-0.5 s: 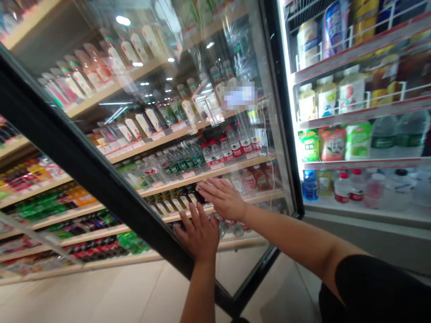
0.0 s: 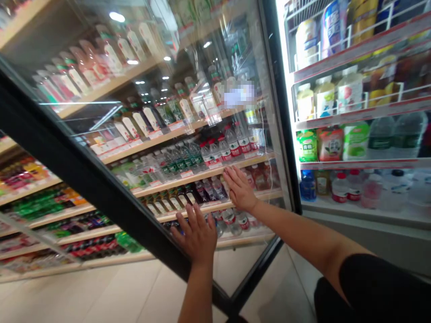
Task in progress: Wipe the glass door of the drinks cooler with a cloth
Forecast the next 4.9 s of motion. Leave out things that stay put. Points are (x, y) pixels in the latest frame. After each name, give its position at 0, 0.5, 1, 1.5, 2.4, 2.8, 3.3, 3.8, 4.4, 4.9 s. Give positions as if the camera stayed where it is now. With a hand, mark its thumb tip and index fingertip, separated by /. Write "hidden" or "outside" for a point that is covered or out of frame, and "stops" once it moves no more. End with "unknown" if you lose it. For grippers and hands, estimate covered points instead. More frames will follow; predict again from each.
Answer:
crumpled beige cloth: (227, 179) (245, 164) (244, 161) (219, 160) (218, 158) (242, 148) (263, 146) (261, 147) (237, 165) (207, 175)
right hand: (233, 188)/(223, 173) (247, 171)/(245, 152) (246, 169)/(246, 149) (225, 171)/(216, 152) (223, 172)/(214, 154) (244, 155)/(240, 135) (264, 147)/(266, 131) (264, 145)/(266, 132) (238, 167)/(233, 146) (213, 186)/(195, 174)

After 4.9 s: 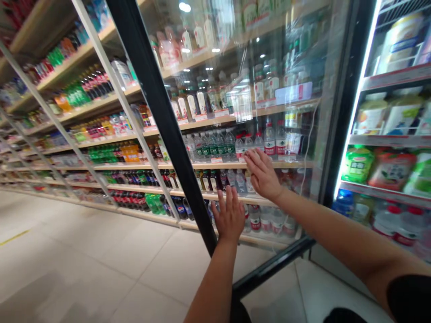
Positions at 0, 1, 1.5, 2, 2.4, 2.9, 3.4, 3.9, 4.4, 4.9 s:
crumpled beige cloth: (251, 160) (238, 103) (276, 128) (303, 136) (313, 152) (295, 168) (271, 180) (252, 186) (231, 189) (228, 201)
left hand: (239, 202)/(235, 188) (239, 202)/(234, 189) (239, 201)/(235, 189) (238, 201)/(232, 187) (238, 202)/(231, 188) (238, 202)/(232, 188) (239, 202)/(234, 188) (245, 206)/(237, 192) (246, 222)/(238, 203) (236, 210)/(235, 196)
right hand: (252, 172)/(242, 156) (243, 126)/(230, 99) (275, 136)/(276, 111) (303, 136)/(310, 117) (318, 149)/(326, 137) (298, 166)/(306, 148) (271, 185)/(274, 165) (251, 197)/(244, 181) (239, 210)/(232, 183) (269, 185)/(267, 170)

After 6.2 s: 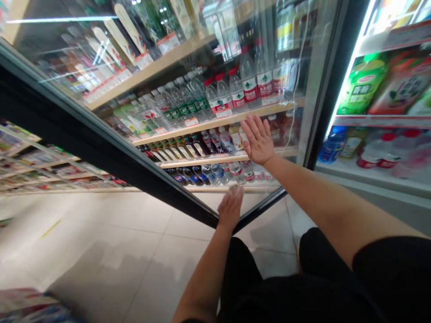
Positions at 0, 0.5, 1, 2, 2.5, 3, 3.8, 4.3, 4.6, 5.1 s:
crumpled beige cloth: (232, 193) (222, 189) (210, 185) (179, 164) (195, 143) (191, 119) (188, 98) (182, 61) (220, 78) (226, 104)
black-framed glass cooler door: (195, 61) (195, 58) (195, 46) (171, 31) (170, 36) (170, 29) (172, 26) (170, 28) (167, 30) (171, 29)

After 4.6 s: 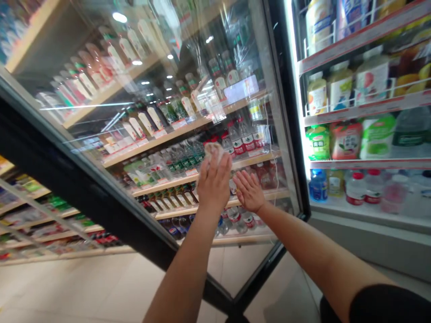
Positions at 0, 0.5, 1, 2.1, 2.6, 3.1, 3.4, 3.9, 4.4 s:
crumpled beige cloth: (214, 153) (219, 167) (206, 177) (228, 178) (227, 188) (218, 183) (220, 183) (214, 175) (211, 189)
black-framed glass cooler door: (182, 127) (184, 126) (182, 128) (190, 125) (203, 167) (202, 172) (203, 171) (197, 168) (186, 144)
left hand: (223, 172)/(229, 153) (226, 184)/(234, 166) (218, 196)/(224, 178) (196, 192)/(183, 176) (201, 186)/(181, 172) (203, 190)/(184, 176) (202, 190)/(184, 175) (197, 199)/(186, 184) (208, 213)/(194, 200)
right hand: (238, 191)/(231, 178) (237, 192)/(231, 179) (240, 191)/(232, 177) (238, 181)/(226, 170) (234, 197)/(226, 187) (232, 189)/(218, 183) (234, 188)/(219, 183) (226, 184)/(215, 178) (217, 196)/(209, 185)

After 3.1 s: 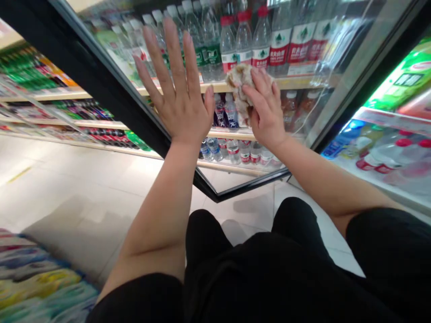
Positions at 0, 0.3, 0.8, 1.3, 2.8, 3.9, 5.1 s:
crumpled beige cloth: (242, 88) (245, 90) (246, 62) (232, 92) (215, 72) (230, 42) (321, 63)
black-framed glass cooler door: (226, 40) (228, 38) (217, 27) outside outside outside outside
left hand: (219, 86)/(185, 38) (218, 87)/(186, 36) (206, 101)/(187, 67) (216, 131)/(198, 105) (211, 129)/(191, 107) stops
right hand: (261, 106)/(244, 88) (263, 106)/(244, 89) (263, 89)/(245, 69) (238, 109)/(230, 82) (233, 87)/(209, 70) (239, 67)/(220, 19) (315, 72)/(333, 44)

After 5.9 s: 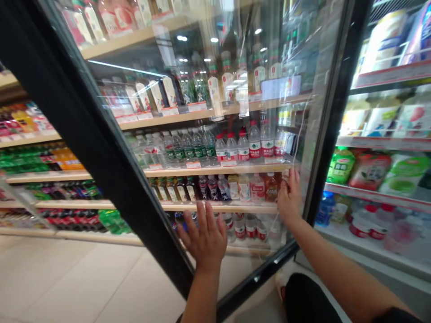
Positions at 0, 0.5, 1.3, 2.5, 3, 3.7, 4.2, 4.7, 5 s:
crumpled beige cloth: (285, 179) (234, 169) (229, 157) (269, 182) (298, 172) (257, 187) (226, 188) (201, 164) (225, 163)
black-framed glass cooler door: (212, 109) (211, 110) (215, 114) (214, 120) (213, 116) (215, 114) (215, 113) (216, 112) (217, 110)
right hand: (284, 180)/(291, 165) (241, 183)/(235, 168) (239, 171)/(228, 155) (275, 185)/(270, 173) (295, 178)/(299, 164) (263, 187)/(261, 172) (236, 193)/(224, 179) (213, 186)/(194, 174) (236, 175)/(223, 160)

